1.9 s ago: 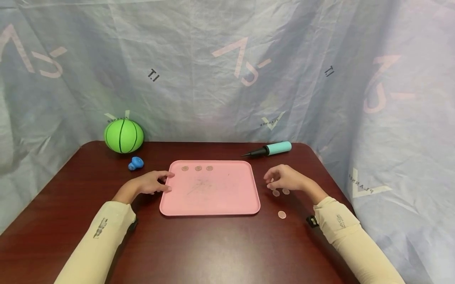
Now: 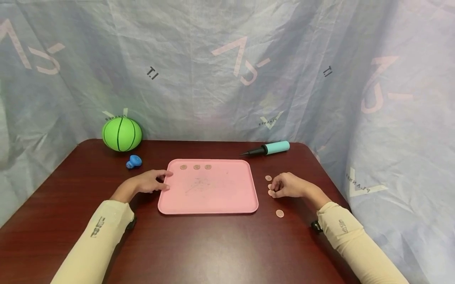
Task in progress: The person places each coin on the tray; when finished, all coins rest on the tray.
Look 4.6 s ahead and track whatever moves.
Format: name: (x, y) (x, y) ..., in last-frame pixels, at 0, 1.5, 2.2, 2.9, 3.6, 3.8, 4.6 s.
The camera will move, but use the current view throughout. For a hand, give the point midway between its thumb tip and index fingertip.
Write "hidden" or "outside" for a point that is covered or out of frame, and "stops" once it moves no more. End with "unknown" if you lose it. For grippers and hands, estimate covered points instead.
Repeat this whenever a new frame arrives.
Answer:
copper coin: (272, 192) (269, 192) (269, 192) (267, 191) (254, 177) (247, 173) (224, 165)
right hand: (275, 194) (271, 192) (272, 195) (270, 193) (255, 179) (249, 174) (226, 166)

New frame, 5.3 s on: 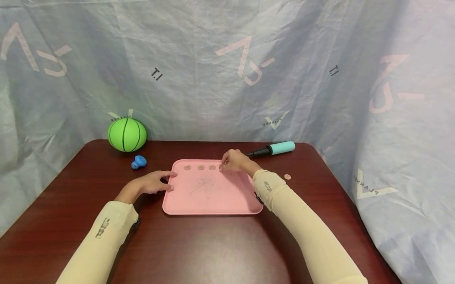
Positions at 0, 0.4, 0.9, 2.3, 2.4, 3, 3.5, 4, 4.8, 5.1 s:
right hand: (223, 168) (222, 168) (223, 168) (247, 166) (252, 168) (278, 187) (285, 202) (288, 215) stops

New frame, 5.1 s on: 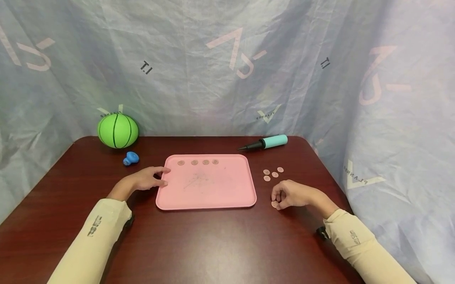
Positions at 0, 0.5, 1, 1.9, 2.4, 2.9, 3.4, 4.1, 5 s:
copper coin: (274, 204) (274, 205) (274, 203) (273, 203) (272, 201) (263, 189) (251, 175) (236, 163) (228, 162)
right hand: (278, 206) (279, 205) (276, 205) (277, 207) (275, 205) (266, 192) (252, 176) (237, 164) (230, 162)

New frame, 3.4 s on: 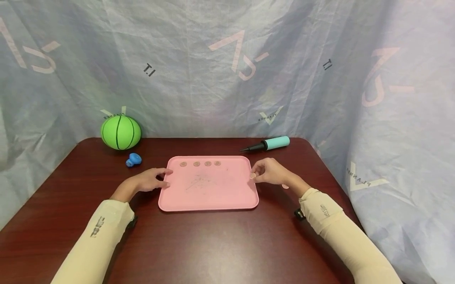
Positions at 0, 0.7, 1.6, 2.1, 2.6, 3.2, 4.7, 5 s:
copper coin: (253, 176) (238, 164) (230, 164) stops
right hand: (254, 177) (239, 165) (232, 163) (232, 163) (232, 164) (232, 164) (253, 165) (264, 169)

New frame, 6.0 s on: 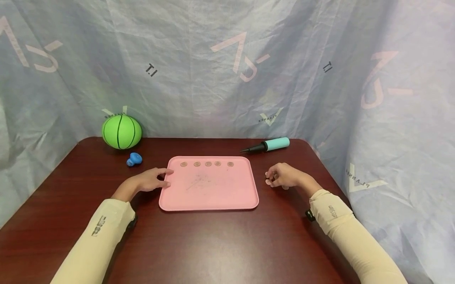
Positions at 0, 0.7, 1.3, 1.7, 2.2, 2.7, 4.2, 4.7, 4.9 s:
copper coin: (268, 181) (269, 183) (267, 183) (266, 182) (266, 183) (265, 183) (230, 166) (209, 164) (203, 162)
right hand: (271, 182) (272, 183) (270, 184) (269, 183) (268, 185) (269, 186) (232, 168) (212, 165) (206, 163)

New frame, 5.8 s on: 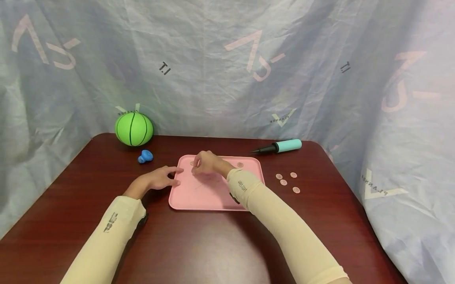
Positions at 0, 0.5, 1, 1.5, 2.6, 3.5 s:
right hand: (196, 171) (195, 172) (195, 172) (195, 172) (202, 170) (239, 170)

